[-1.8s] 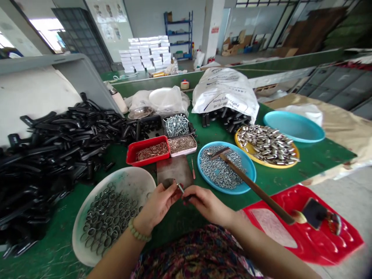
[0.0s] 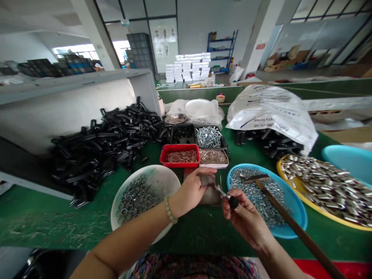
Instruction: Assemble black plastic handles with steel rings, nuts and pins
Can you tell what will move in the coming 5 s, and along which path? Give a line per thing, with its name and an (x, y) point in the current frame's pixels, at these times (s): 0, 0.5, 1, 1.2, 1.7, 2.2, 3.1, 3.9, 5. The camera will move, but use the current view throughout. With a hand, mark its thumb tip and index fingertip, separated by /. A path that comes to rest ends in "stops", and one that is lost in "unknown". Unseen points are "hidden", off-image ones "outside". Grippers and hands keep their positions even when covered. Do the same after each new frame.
wooden-handled hammer: (291, 222) (291, 222) (291, 222) (291, 222) (291, 222) (291, 222) (291, 222) (291, 222) (261, 205)
steel bolt with black knob: (230, 199) (215, 194) (217, 187) (208, 190) (213, 204) (217, 207) hidden hidden hidden
black plastic handle with socket: hidden hidden (136, 143) (173, 174) (198, 194) (202, 199) (198, 183) stops
left hand: (209, 183)/(220, 182) (188, 173)/(197, 171) (147, 144)/(148, 141) (181, 167)/(179, 162) (211, 197)/(207, 188) (217, 208)/(210, 194) (200, 192)/(206, 181) (200, 192)/(201, 180) (199, 191)/(204, 179)
right hand: (233, 202)/(229, 198) (221, 198)/(218, 194) (221, 191)/(219, 186) (214, 197)/(208, 189) (220, 215)/(212, 208) (221, 209)/(219, 199) (189, 155)/(189, 155) (202, 177)/(203, 180) (247, 194)/(245, 185)

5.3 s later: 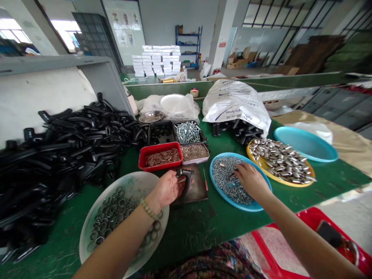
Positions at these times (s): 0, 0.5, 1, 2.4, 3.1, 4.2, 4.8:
wooden-handled hammer: (255, 184) (266, 198) stops
black plastic handle with socket: (185, 180) (185, 183) (183, 187) (186, 178) (184, 174) (188, 202) (190, 206)
black plastic handle with curved hook end: hidden hidden hidden hidden (212, 141) (220, 207) (210, 210)
shiny steel spring cylinder: hidden hidden hidden (194, 176) (189, 168) (190, 181) (190, 181)
left hand: (179, 171)/(191, 174) (194, 178)/(183, 169) (192, 184)/(182, 174) (195, 179)/(190, 166) (194, 174)/(190, 173) (195, 187)/(193, 185) (193, 187)/(194, 187)
right hand: (236, 172)/(233, 166) (220, 170)/(220, 166) (205, 175)/(204, 175) (195, 170)/(196, 173) (213, 144)/(207, 140) (200, 172)/(204, 185) (196, 173)/(198, 186)

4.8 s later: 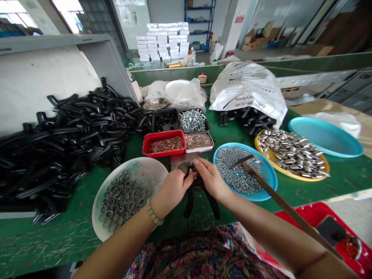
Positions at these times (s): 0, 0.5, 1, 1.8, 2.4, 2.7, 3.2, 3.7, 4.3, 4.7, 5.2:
wooden-handled hammer: (273, 194) (273, 194) (273, 194) (273, 194) (268, 183) (261, 185) (228, 180) (265, 181) stops
black plastic handle with socket: (190, 191) (185, 171) (182, 175) (185, 175) (191, 173) (192, 173) (190, 173) (192, 171) (182, 176) stops
black plastic handle with curved hook end: (210, 197) (192, 164) (181, 163) (190, 162) (191, 161) (192, 161) (188, 163) (189, 161) (196, 178) stops
shiny steel spring cylinder: (191, 168) (193, 168) (195, 168) (195, 168) (197, 165) (198, 166) (197, 166) (199, 165) (188, 162) hidden hidden
left hand: (194, 174)/(195, 174) (191, 174)/(194, 171) (172, 144)/(172, 143) (182, 167)/(186, 166) (190, 164)/(196, 153) (189, 166)/(194, 164) (189, 177)/(189, 162) (189, 173)/(193, 167) (192, 141)/(189, 142) (196, 136)/(195, 140) (185, 149)/(187, 147)
right hand: (198, 161)/(199, 174) (176, 143)/(176, 145) (190, 143)/(189, 145) (200, 165)/(200, 166) (247, 171)/(250, 167) (241, 169)/(239, 164) (206, 163)/(201, 158) (244, 164)/(244, 158) (199, 140)/(198, 141) (200, 143)/(198, 145) (191, 157)/(191, 158)

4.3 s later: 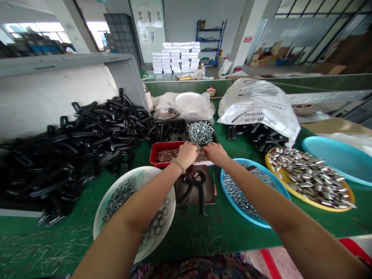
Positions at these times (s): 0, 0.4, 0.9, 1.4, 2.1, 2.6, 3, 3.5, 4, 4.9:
wooden-handled hammer: (279, 205) (279, 205) (279, 205) (279, 205) (282, 211) (285, 211) (241, 203) (228, 197) (230, 212) (279, 210)
left hand: (199, 153)/(196, 154) (204, 149)/(202, 152) (193, 162)/(194, 160) (193, 177)/(194, 177) (194, 182)/(193, 183) (193, 189)/(196, 187) (195, 195)/(197, 185) (194, 195)/(196, 188) (194, 155)/(192, 154) (197, 178)/(198, 177)
right hand: (207, 153)/(205, 153) (207, 156)/(206, 158) (198, 170)/(198, 171) (198, 176)/(198, 178) (252, 188)/(247, 181) (264, 195)/(263, 189) (229, 190)/(222, 177) (218, 186)/(212, 174) (218, 197)/(211, 183) (217, 194)/(216, 195)

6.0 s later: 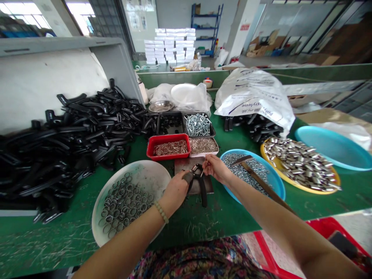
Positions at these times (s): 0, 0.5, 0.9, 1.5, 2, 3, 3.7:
wooden-handled hammer: (273, 195) (273, 195) (273, 195) (273, 195) (273, 195) (235, 203) (271, 193)
thin pink-handled awl: (203, 169) (206, 173) (202, 173) (212, 164) (212, 170) stops
left hand: (190, 179)/(195, 176) (194, 175)/(197, 172) (193, 175)/(195, 172) (195, 175)/(196, 170) (197, 175)/(198, 174) (186, 198)/(191, 188) (166, 152)/(166, 150)
right hand: (207, 153)/(208, 158) (212, 173)/(212, 172) (206, 172)/(208, 172) (215, 174)/(214, 171) (227, 181)/(223, 175) (218, 189)/(212, 171) (231, 182)/(233, 182)

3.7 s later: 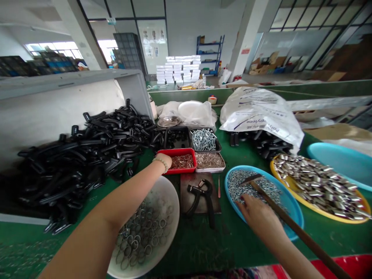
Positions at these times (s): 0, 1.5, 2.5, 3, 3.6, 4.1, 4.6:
black plastic handle with socket: (195, 199) (200, 196) (209, 181) (154, 205) (71, 241) stops
black plastic handle with curved hook end: (209, 204) (215, 197) (223, 195) (171, 207) (89, 225) stops
shiny steel spring cylinder: (201, 184) (201, 177) hidden hidden (83, 216) stops
steel bolt with black knob: hidden hidden hidden hidden (202, 142) (220, 169) (201, 191)
left hand: (173, 167)/(173, 164) (172, 156)/(174, 155) (191, 210)/(193, 204) unknown
right hand: (240, 202)/(242, 202) (212, 188)/(210, 192) (218, 199)/(217, 193) (205, 148)/(204, 149) (202, 142)/(200, 142) (219, 172)/(220, 168) (206, 200)/(204, 184)

